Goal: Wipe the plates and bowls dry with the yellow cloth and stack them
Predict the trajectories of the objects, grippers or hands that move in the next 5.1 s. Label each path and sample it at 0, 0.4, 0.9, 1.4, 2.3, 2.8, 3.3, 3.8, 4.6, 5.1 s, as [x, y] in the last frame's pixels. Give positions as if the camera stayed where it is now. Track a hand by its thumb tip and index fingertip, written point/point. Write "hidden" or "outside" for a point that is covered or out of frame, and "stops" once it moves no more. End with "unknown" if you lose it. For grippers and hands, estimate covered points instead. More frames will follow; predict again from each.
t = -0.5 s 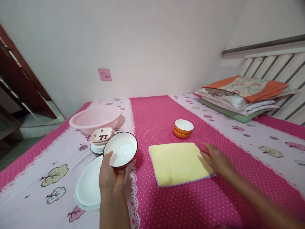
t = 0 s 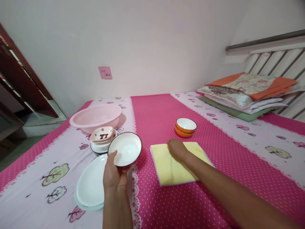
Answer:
red bowl with white interior: [125, 150] [128, 150] [132, 150] [131, 151] [137, 150] [135, 149] [142, 151] [155, 148] [149, 147] [144, 144]
yellow cloth: [179, 164] [179, 163] [184, 161] [181, 160] [169, 159] [164, 159] [180, 142] [157, 161] [148, 155] [151, 158]
left hand: [119, 150]/[116, 146] [122, 150]/[120, 145] [125, 150]/[124, 145] [125, 150]/[124, 146] [133, 148]/[130, 143] [129, 148]/[128, 143] [132, 145]/[133, 142] [145, 145]/[145, 140] [136, 143]/[135, 139] [146, 147]/[141, 138]
right hand: [172, 146]/[169, 147] [172, 142]/[169, 142] [156, 143]/[155, 143] [197, 148]/[197, 142] [165, 141]/[164, 143] [167, 152]/[166, 152] [178, 138]/[181, 136] [152, 161]/[148, 163] [143, 168]/[138, 164] [147, 169]/[142, 161]

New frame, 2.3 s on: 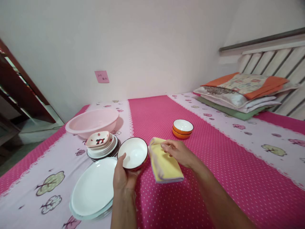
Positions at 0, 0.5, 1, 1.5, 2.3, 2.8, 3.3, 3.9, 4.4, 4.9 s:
red bowl with white interior: [133, 154] [131, 154] [138, 155] [150, 151] [145, 150] [139, 148] [143, 149] [146, 147] [148, 148] [150, 149]
yellow cloth: [165, 162] [161, 162] [175, 145] [152, 165] [144, 159] [147, 162] [151, 160] [155, 161] [155, 159] [157, 161]
left hand: [129, 153]/[127, 148] [125, 152]/[124, 147] [127, 149]/[129, 146] [140, 149]/[141, 143] [131, 148]/[131, 143] [140, 151]/[136, 142] [144, 151]/[138, 140] [145, 151]/[143, 142] [142, 149]/[148, 144] [141, 148]/[148, 144]
right hand: [161, 144]/[161, 146] [164, 154]/[164, 155] [172, 141]/[176, 138] [147, 165]/[143, 167] [139, 173]/[134, 168] [143, 173]/[137, 166] [147, 171]/[140, 162] [150, 169]/[146, 163] [155, 172]/[151, 166] [159, 175]/[155, 169]

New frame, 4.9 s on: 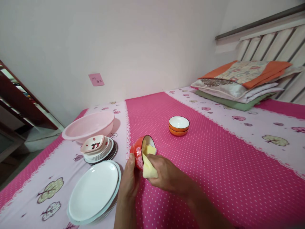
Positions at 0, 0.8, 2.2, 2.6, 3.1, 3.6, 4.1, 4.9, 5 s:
red bowl with white interior: [142, 151] [144, 151] [146, 147] [146, 148] [143, 152] [144, 156] [148, 166] [159, 178] [159, 176]
yellow cloth: [149, 163] [149, 162] [152, 157] [151, 158] [146, 160] [183, 137] [159, 163] [167, 171] [168, 169]
left hand: [133, 152]/[142, 146] [133, 149]/[144, 143] [138, 151]/[145, 143] [136, 151]/[145, 144] [140, 152]/[140, 150] [139, 152]/[137, 150] [152, 164]/[151, 152] [160, 171]/[152, 148] [161, 169]/[150, 146]
right hand: [151, 177]/[147, 172] [153, 176]/[149, 171] [152, 170]/[149, 166] [154, 172]/[149, 168] [150, 170]/[142, 170] [180, 145]/[178, 136] [162, 168]/[153, 144] [161, 170]/[152, 160] [162, 169]/[152, 154]

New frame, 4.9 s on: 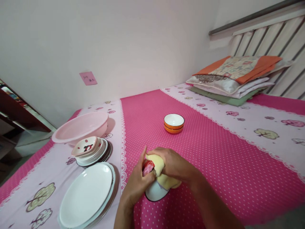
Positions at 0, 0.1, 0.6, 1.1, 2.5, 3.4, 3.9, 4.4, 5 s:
red bowl with white interior: [153, 179] [153, 177] [144, 163] [145, 158] [146, 163] [151, 157] [143, 148] [140, 148] [131, 150]
yellow cloth: [162, 171] [162, 169] [157, 165] [157, 164] [157, 158] [162, 152] [155, 154] [155, 151] [172, 138]
left hand: [155, 171]/[147, 148] [155, 169]/[144, 146] [145, 158]/[129, 142] [148, 158]/[137, 143] [145, 165]/[140, 150] [149, 163]/[139, 145] [142, 156]/[135, 143] [140, 153]/[131, 144] [135, 156]/[134, 153]
right hand: [155, 170]/[146, 160] [156, 170]/[146, 154] [150, 160]/[148, 143] [149, 158]/[146, 149] [152, 159]/[148, 143] [155, 152]/[155, 139] [151, 147]/[154, 136] [154, 149]/[154, 138] [177, 135]/[175, 130]

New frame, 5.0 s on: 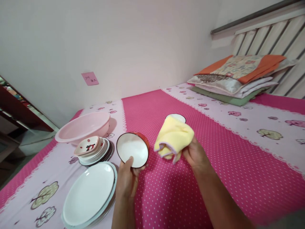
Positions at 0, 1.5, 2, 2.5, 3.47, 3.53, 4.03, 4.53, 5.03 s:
red bowl with white interior: [133, 150] [140, 151] [147, 151] [152, 153] [145, 155] [145, 155] [150, 155] [144, 162] [149, 173]
yellow cloth: [173, 137] [168, 147] [150, 164] [153, 171] [152, 168] [152, 169] [160, 179] [190, 146] [159, 170]
left hand: [136, 155]/[136, 153] [135, 154]/[138, 147] [142, 153]/[137, 147] [141, 152]/[142, 147] unknown
right hand: [178, 134]/[176, 130] [169, 142]/[167, 136] [153, 154]/[147, 145] [147, 159]/[145, 166] [148, 161]/[142, 161] [146, 161]/[141, 159] [146, 159]/[141, 159] [187, 133]/[176, 130] [154, 161]/[144, 151]

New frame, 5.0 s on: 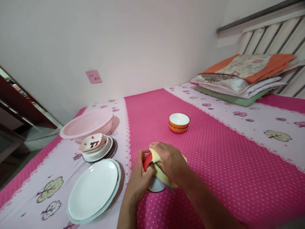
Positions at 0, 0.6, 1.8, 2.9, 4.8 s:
red bowl with white interior: [153, 170] [146, 156] [146, 145] [131, 147] [176, 117]
yellow cloth: [163, 169] [158, 170] [154, 165] [172, 166] [160, 172]
left hand: [152, 166]/[153, 153] [144, 159]/[134, 144] [144, 153]/[137, 145] [134, 158]/[133, 155] [172, 115]/[168, 115]
right hand: [159, 159]/[148, 149] [153, 152]/[152, 143] [149, 152]/[148, 149] [168, 151]/[166, 151] [160, 149]/[161, 151]

